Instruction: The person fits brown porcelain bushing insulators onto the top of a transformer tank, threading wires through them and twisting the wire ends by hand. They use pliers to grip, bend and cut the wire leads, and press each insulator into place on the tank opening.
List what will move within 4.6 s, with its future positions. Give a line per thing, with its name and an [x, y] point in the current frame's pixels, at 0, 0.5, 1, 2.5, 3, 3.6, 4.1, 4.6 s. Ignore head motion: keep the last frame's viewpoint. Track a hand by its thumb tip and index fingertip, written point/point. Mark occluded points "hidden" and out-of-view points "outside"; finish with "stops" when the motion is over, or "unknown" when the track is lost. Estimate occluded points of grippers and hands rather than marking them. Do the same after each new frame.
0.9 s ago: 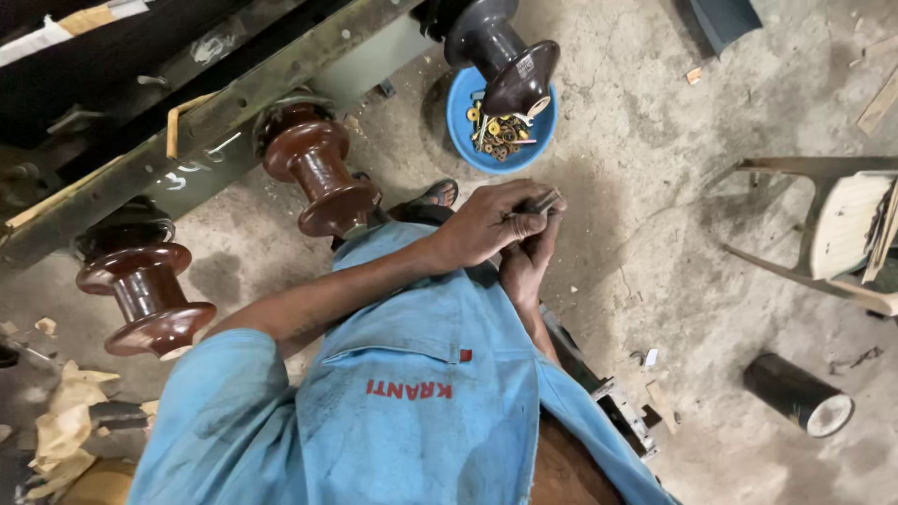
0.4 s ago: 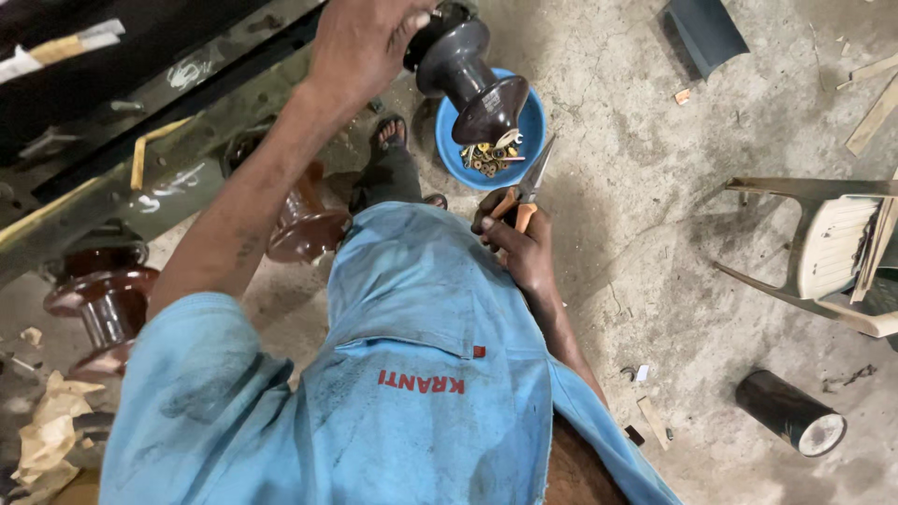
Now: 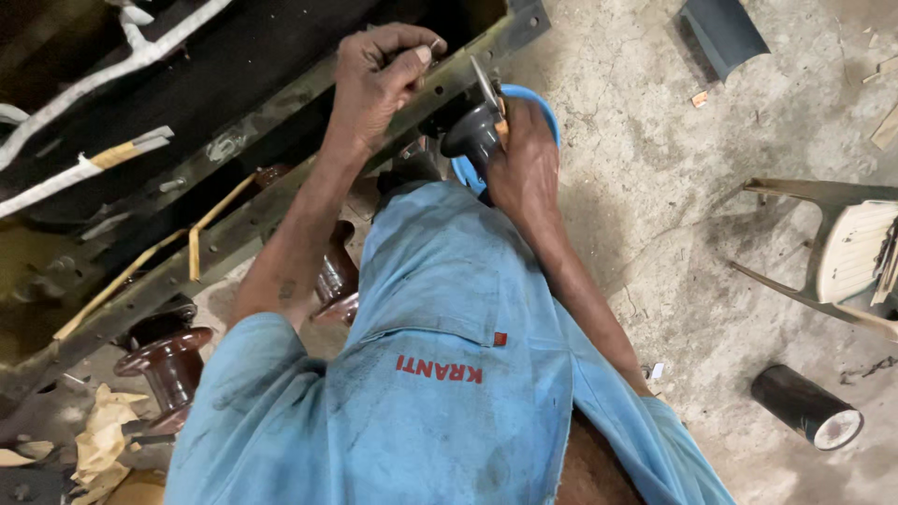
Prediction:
orange-handled pliers: [495, 112] [470, 88] [463, 127] [469, 145] [487, 162] [497, 160] [499, 159] [497, 168]
thin metal wire lead: [435, 45] [431, 46] [437, 91] [440, 105] [448, 120] [458, 120] [457, 120] [460, 132]
left hand: [422, 53]/[436, 50] [421, 50]/[429, 47] [421, 89]/[436, 77] [416, 101]/[426, 88] [423, 104]/[428, 85] [426, 105]/[430, 91] [428, 110]/[430, 96] [441, 127]/[442, 102]
right hand: [507, 134]/[502, 100] [483, 121]/[475, 75] [467, 148]/[467, 115] [479, 176]/[453, 132] [487, 207]/[472, 192] [499, 194]/[482, 176] [507, 186]/[484, 163] [502, 212]/[486, 201]

